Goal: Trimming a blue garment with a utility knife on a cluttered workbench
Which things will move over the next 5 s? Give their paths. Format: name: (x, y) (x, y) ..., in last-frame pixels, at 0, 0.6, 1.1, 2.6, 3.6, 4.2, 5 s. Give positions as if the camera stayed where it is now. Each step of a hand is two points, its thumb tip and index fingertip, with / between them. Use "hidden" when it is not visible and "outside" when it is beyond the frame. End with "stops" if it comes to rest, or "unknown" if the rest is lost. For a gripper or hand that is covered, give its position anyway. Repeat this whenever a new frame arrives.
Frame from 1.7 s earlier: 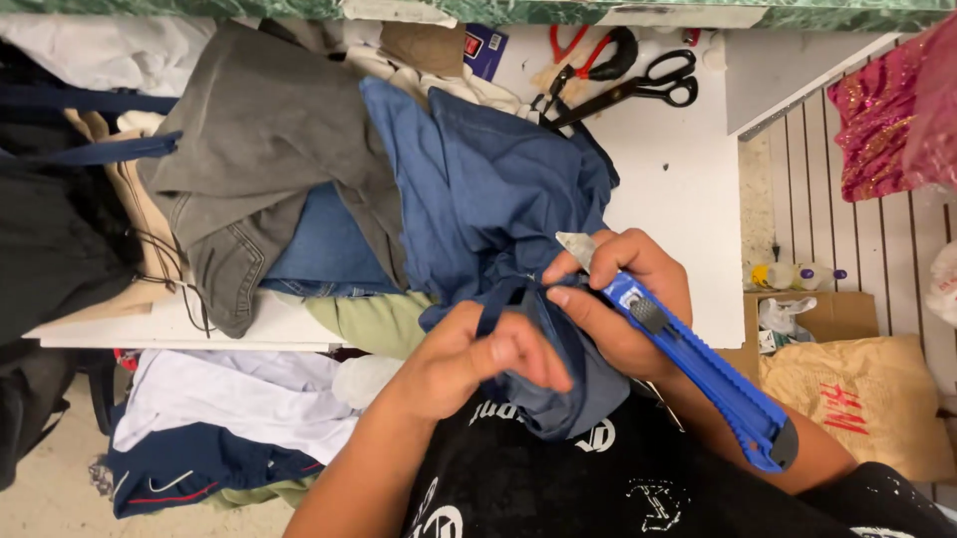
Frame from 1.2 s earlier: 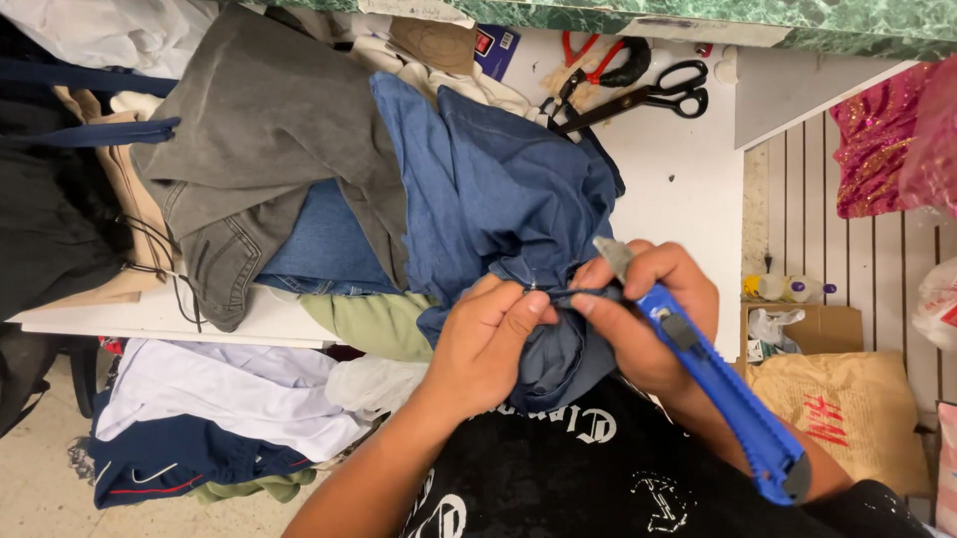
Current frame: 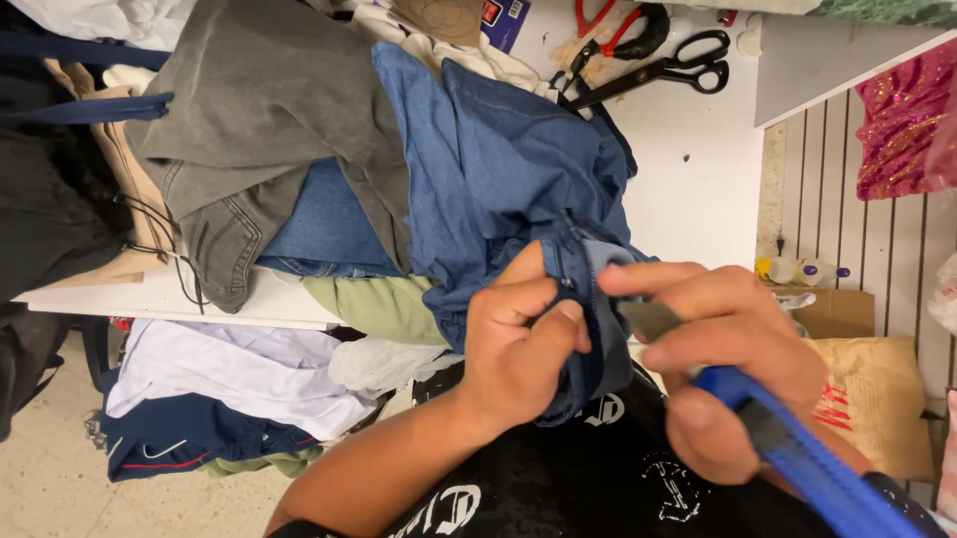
blue utility knife: (785, 441) (759, 436) (749, 431) (733, 345) (789, 432) (758, 420) (878, 436)
blue denim garment: (511, 202) (531, 208) (528, 210) (514, 216) (523, 212) (515, 208) (529, 213)
left hand: (572, 305)/(583, 345) (635, 345)/(648, 378) (641, 350)/(664, 371) (537, 276)/(540, 309) (636, 296)/(667, 347) (649, 301)/(670, 325) (636, 317)/(643, 350)
right hand: (695, 385)/(653, 353) (684, 367)/(714, 357) (684, 365)/(712, 361) (591, 258)/(640, 244) (721, 372)/(791, 347) (694, 347)/(728, 350) (801, 349)/(811, 322)

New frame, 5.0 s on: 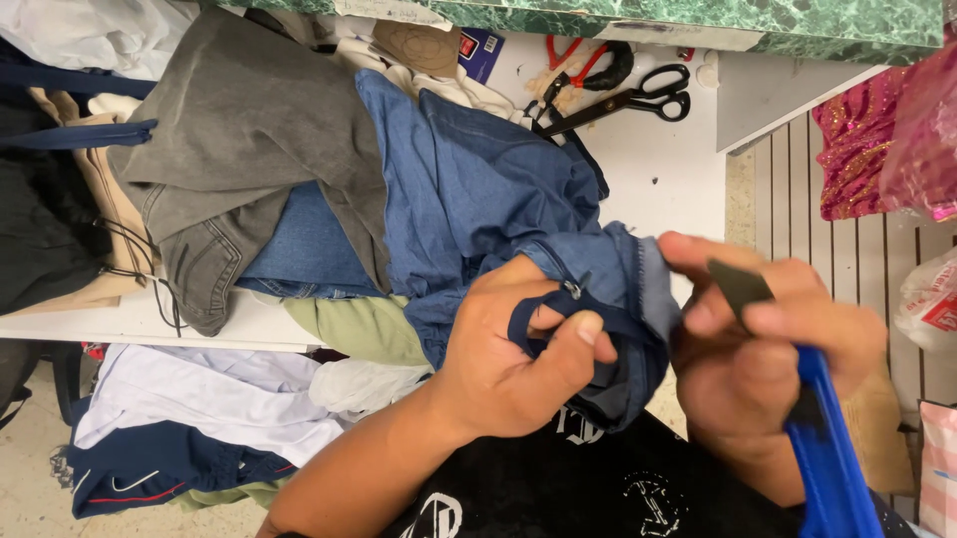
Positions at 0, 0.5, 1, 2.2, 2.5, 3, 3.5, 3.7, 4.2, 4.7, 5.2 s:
blue utility knife: (815, 426) (816, 349) (655, 392) (744, 453) (725, 451) (808, 465) (745, 453) (746, 464) (853, 465) (745, 385) (652, 417)
left hand: (595, 322)/(606, 355) (504, 281)/(506, 327) (542, 322)/(534, 359) (607, 317)/(640, 349) (609, 325)/(641, 347) (618, 332)/(636, 373) (620, 333)/(635, 369) (617, 334)/(636, 370) (584, 327)/(593, 364) (473, 346)/(495, 364) (477, 271)/(479, 256)
right hand: (744, 348)/(754, 324) (683, 241)/(717, 243) (539, 311)/(594, 293) (676, 382)/(743, 368) (657, 363)/(692, 372) (760, 410)/(772, 380) (681, 370)/(714, 364) (679, 378)/(702, 376) (798, 397)/(764, 364) (608, 283)/(654, 279) (559, 356)/(582, 333)

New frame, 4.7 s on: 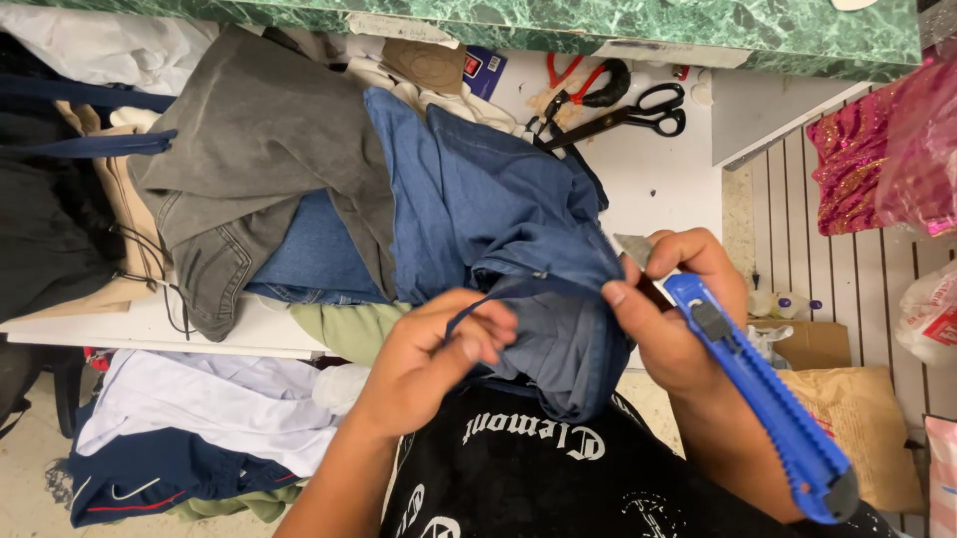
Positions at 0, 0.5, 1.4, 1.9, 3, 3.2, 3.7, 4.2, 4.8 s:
blue utility knife: (745, 377) (655, 411) (728, 405) (760, 333) (753, 373) (715, 386) (685, 342) (732, 377) (726, 368)
blue denim garment: (501, 232) (492, 241) (433, 148) (495, 218) (536, 252) (519, 255) (473, 240) (484, 229) (483, 232)
left hand: (480, 339)/(501, 359) (482, 272)/(484, 258) (488, 215)/(469, 164) (573, 300)/(573, 264) (617, 350)/(615, 336) (606, 347)/(610, 340) (545, 327)/(543, 323) (569, 316)/(577, 310) (562, 318)/(572, 312)
right hand: (610, 281)/(654, 276) (563, 354)/(585, 329) (634, 331)/(673, 311) (638, 285)/(663, 258) (614, 349)/(655, 316) (589, 338)/(630, 335) (554, 310)/(587, 300) (636, 331)/(620, 313) (631, 326)/(629, 310)

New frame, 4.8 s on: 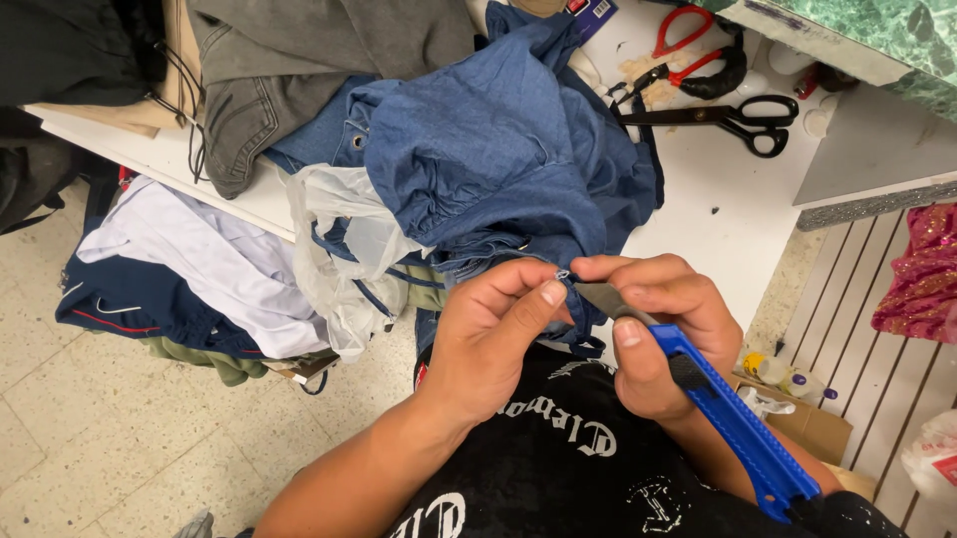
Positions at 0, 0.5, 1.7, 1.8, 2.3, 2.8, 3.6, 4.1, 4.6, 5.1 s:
blue utility knife: (710, 400) (695, 393) (753, 367) (713, 371) (700, 340) (704, 290) (703, 313) (717, 299) (736, 419) (716, 413)
blue denim garment: (508, 161) (507, 152) (515, 148) (514, 142) (514, 150) (514, 147) (506, 148) (513, 150) (527, 139) (524, 142)
left hand: (556, 286)/(571, 285) (563, 286)/(568, 292) (572, 284)/(565, 221) (573, 281)/(554, 203) (548, 269)/(552, 245) (531, 263)/(543, 268) (560, 261)/(553, 238) (546, 264)/(552, 264) (593, 261)/(575, 275) (606, 294)/(595, 294)
right hand: (626, 320)/(631, 302) (615, 311)/(622, 300) (657, 285)/(661, 280) (587, 280)/(636, 268) (566, 258)/(603, 246) (557, 250)/(590, 234) (577, 245)/(610, 250) (568, 258)/(613, 245) (675, 345)/(645, 324) (650, 343)/(705, 328)

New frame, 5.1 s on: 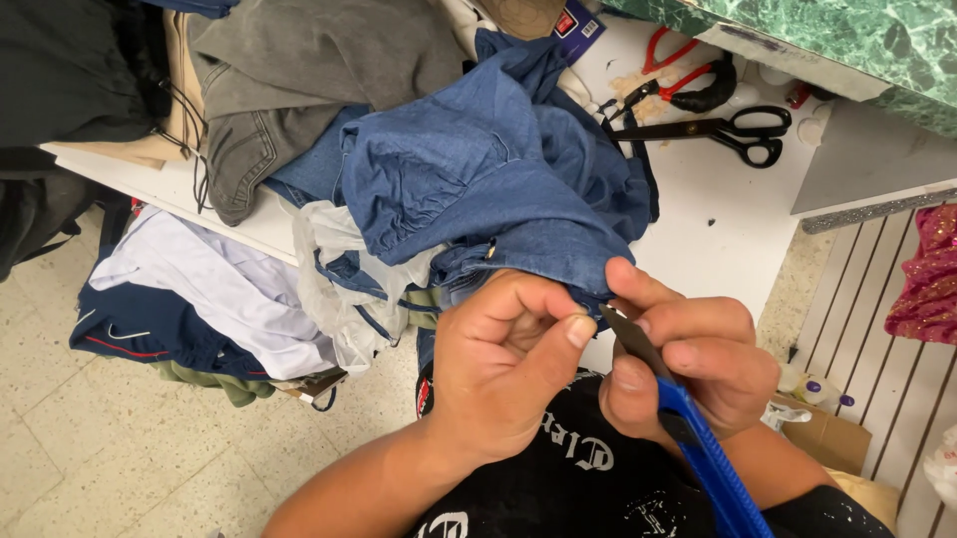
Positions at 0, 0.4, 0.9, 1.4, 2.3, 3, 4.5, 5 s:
blue utility knife: (695, 441) (686, 442) (750, 445) (721, 388) (711, 446) (716, 439) (739, 457) (717, 450)
blue denim garment: (501, 176) (500, 176) (506, 181) (509, 186) (516, 184) (520, 182) (526, 189) (524, 189)
left hand: (586, 322)/(576, 322) (588, 329)/(578, 329) (572, 327)/(547, 299) (557, 289)/(554, 293) (574, 303)/(553, 304) (612, 332)/(598, 320) (611, 368)/(605, 358) (611, 369)/(608, 352)
right hand: (631, 370)/(682, 356) (617, 366)/(654, 353) (697, 376)/(686, 345) (582, 280)/(626, 274) (658, 361)/(632, 332) (644, 354)/(677, 345) (678, 389)/(707, 381) (655, 371)/(691, 369)

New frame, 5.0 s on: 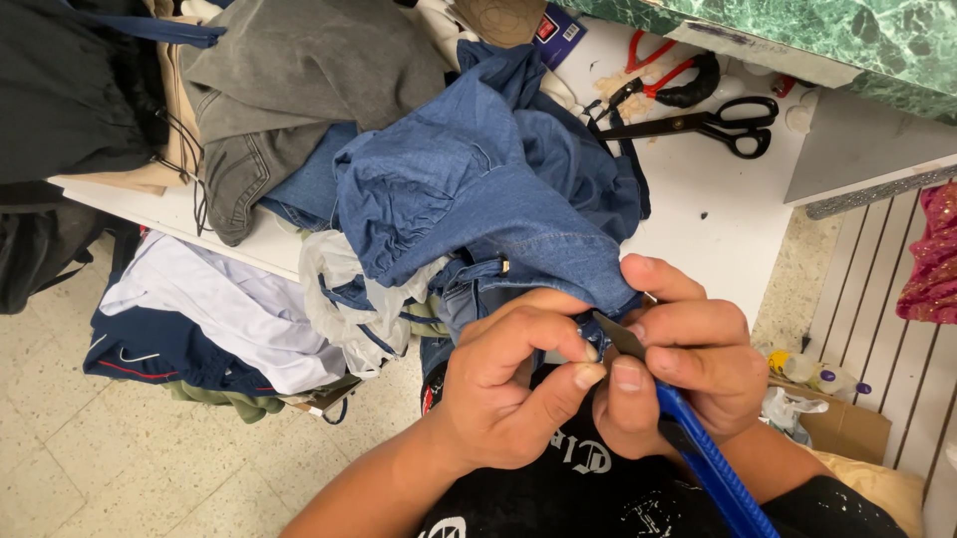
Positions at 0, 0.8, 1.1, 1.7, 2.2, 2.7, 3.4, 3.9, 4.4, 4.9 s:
blue utility knife: (694, 441) (708, 447) (707, 439) (740, 445) (704, 352) (694, 338) (717, 442) (677, 452) (720, 448) (596, 365)
blue denim garment: (493, 194) (495, 193) (496, 193) (488, 190) (490, 192) (484, 194) (482, 190) (463, 203) (465, 202) (478, 194)
left hand: (588, 366)/(584, 350) (562, 363)/(560, 352) (572, 365)/(569, 357) (566, 371)/(565, 362) (515, 291)/(498, 292) (544, 301)/(542, 324) (523, 301)/(503, 340) (527, 329)/(532, 361) (510, 321)/(500, 351) (511, 349)/(503, 309)
right hand: (632, 366)/(664, 362) (636, 360)/(644, 353) (632, 357)/(643, 350) (643, 364)/(641, 362) (557, 268)/(600, 262) (539, 271)/(587, 249) (602, 359)/(586, 353) (592, 376)/(626, 368) (610, 389)/(604, 382) (495, 329)/(540, 279)

